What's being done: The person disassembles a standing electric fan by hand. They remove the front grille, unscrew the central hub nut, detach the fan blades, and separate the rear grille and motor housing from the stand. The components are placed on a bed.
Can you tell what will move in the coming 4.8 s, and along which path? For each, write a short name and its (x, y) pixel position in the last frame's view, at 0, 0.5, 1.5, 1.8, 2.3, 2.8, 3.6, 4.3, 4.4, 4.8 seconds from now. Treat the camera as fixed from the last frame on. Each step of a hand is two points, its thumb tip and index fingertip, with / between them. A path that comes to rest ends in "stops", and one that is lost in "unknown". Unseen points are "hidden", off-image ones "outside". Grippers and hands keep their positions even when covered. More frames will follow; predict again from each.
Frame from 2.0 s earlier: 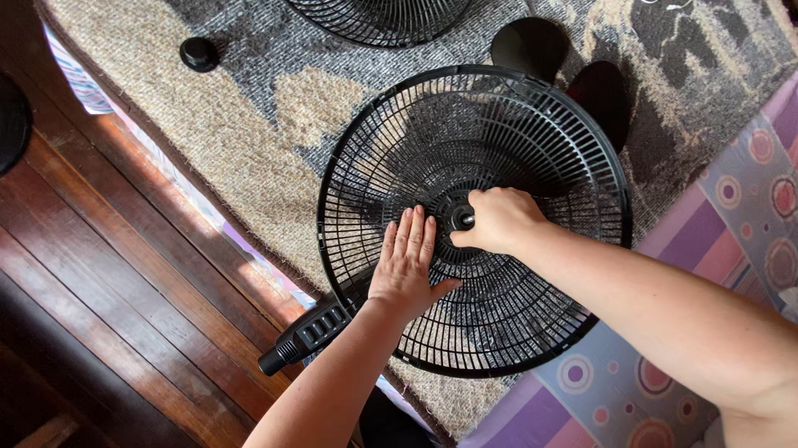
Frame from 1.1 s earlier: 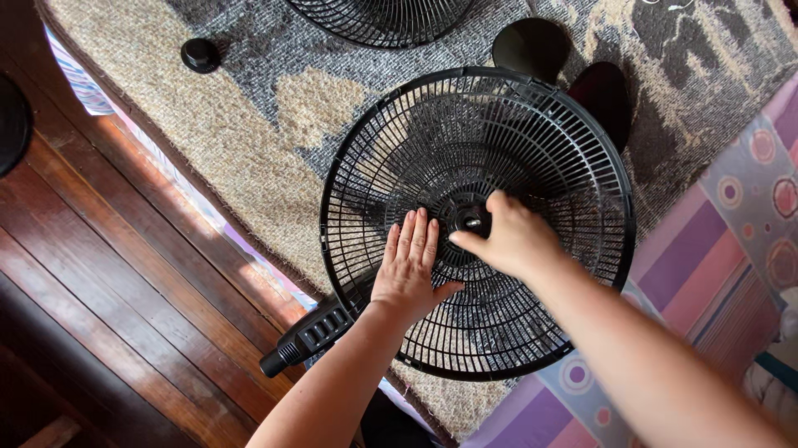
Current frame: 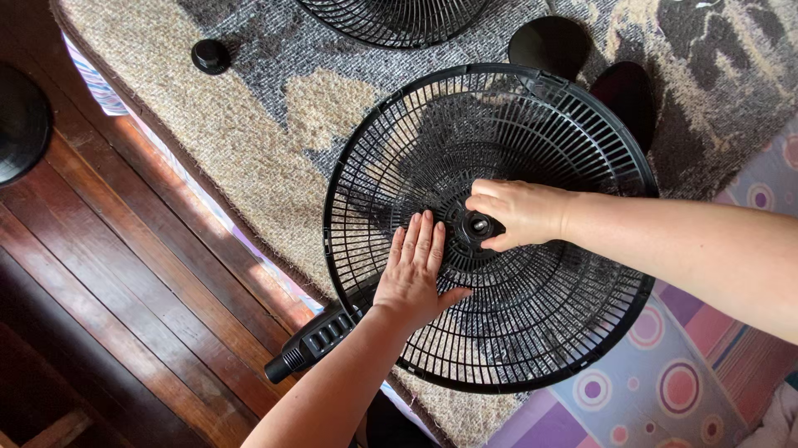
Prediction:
right hand: (488, 248)/(466, 208) (475, 249)/(474, 191) (507, 228)/(460, 197) (456, 241)/(496, 210) (488, 248)/(463, 214) (456, 238)/(493, 211) (464, 245)/(490, 210) (450, 239)/(501, 217) (454, 235)/(495, 208) (493, 252)/(467, 229)

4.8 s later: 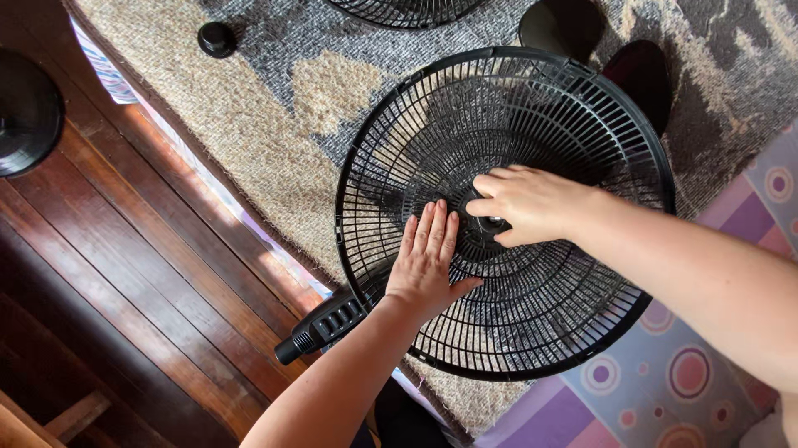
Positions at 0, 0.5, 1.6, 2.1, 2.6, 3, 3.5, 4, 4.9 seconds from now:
black plastic lobed ring nut: (491, 221) (492, 212) hidden hidden hidden hidden hidden (448, 352) (239, 87)
right hand: (505, 236)/(478, 214) (473, 228)/(504, 197) unknown

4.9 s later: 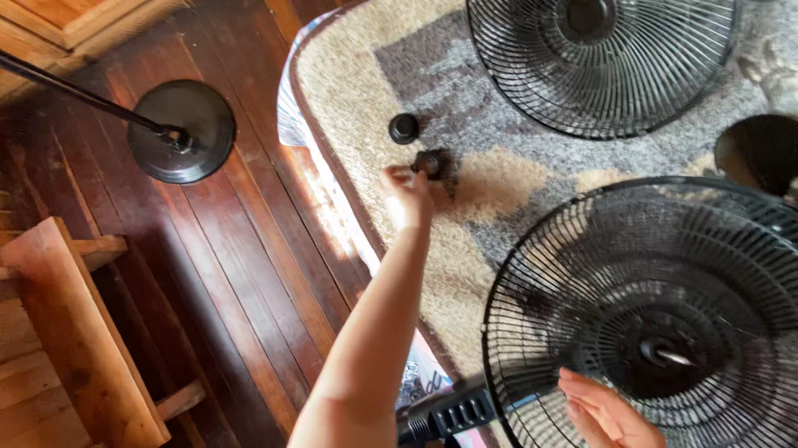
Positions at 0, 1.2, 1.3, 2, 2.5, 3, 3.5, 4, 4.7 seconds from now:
black plastic lobed ring nut: (430, 164) (431, 200) stops
black rear fan grille with open hub: (661, 342) (691, 324) (717, 316) hidden outside hidden outside outside outside
left hand: (420, 173)/(398, 168) (506, 304)/(517, 291) (506, 304)/(520, 288) (600, 151)/(711, 209) unknown
right hand: (577, 400)/(575, 384) outside outside unknown

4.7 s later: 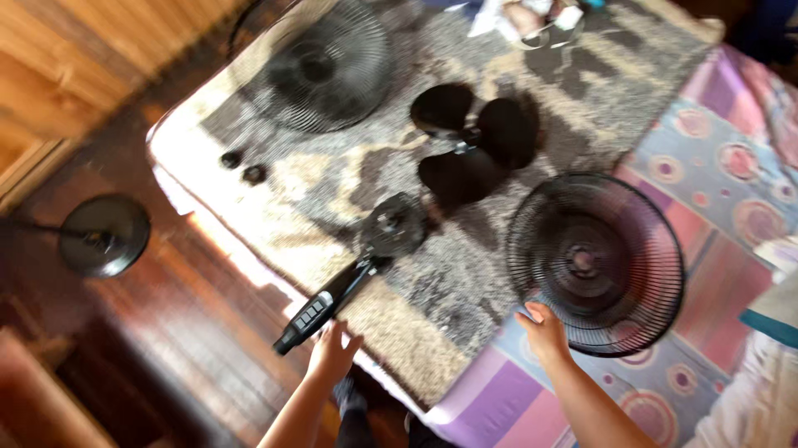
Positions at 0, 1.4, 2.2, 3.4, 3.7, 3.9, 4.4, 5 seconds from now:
black rear fan grille with open hub: (592, 264) outside stops
black fan motor housing with button column: (355, 274) (285, 214) outside outside outside outside outside outside
left hand: (361, 337)/(343, 322) (231, 353)/(228, 313) (197, 352)/(204, 276) (224, 189)/(281, 150) (209, 199)/(300, 159) (186, 200)/(311, 197) (18, 220)/(242, 227) (172, 269)/(274, 212)
right hand: (516, 313)/(527, 304) (307, 211)/(302, 181) unknown

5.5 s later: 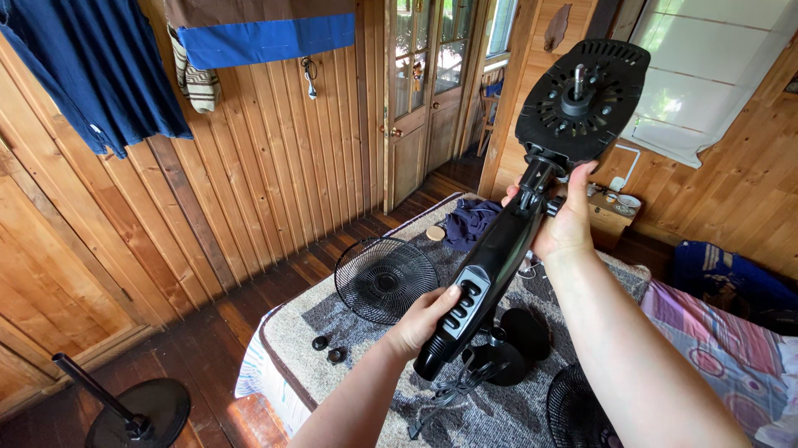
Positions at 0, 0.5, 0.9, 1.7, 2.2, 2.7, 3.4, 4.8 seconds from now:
black fan motor housing with button column: (521, 214) (519, 214) (498, 221) (432, 261) (424, 324) (434, 362) (431, 360) (302, 378)
left hand: (458, 289)/(465, 296) (430, 293)/(450, 290) (446, 233)/(414, 186) (352, 225)/(373, 205) (363, 298)/(374, 292) (388, 340)/(394, 341) (382, 338)/(383, 350) outside
right hand: (598, 167)/(534, 173) (589, 170)/(534, 172) (481, 223)/(489, 198) (446, 330)/(475, 254) (498, 433)/(499, 394) outside/(521, 442) (494, 446)/(502, 425) (175, 424)/(173, 417)

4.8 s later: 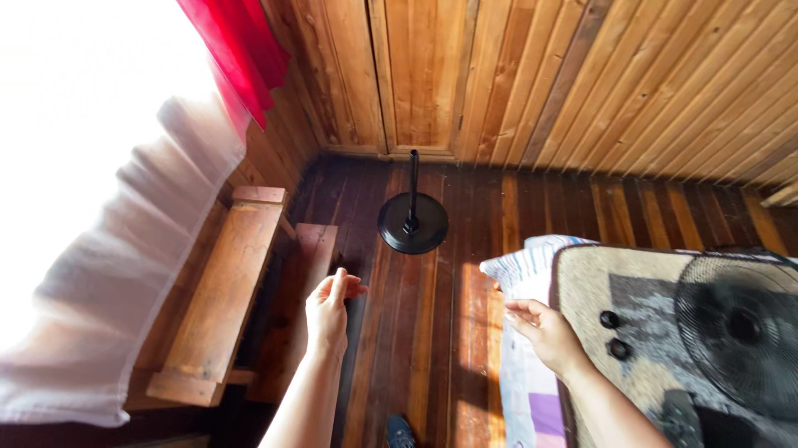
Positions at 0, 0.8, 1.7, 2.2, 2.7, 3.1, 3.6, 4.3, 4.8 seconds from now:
black fan stand with round base and pole: (413, 223) (413, 223) (419, 209) (425, 192) (435, 163) (425, 187) (431, 203) (424, 200) (427, 214)
left hand: (345, 270)/(358, 280) (365, 211)/(368, 207) (385, 281)/(385, 280) (367, 218)/(365, 222) (364, 175)/(371, 164) (362, 192)/(365, 177) (372, 215)/(365, 198) (345, 169)/(361, 162) (337, 181)/(356, 175)
right hand: (512, 320)/(507, 308) (429, 154)/(436, 141) (406, 116)/(408, 105) unknown

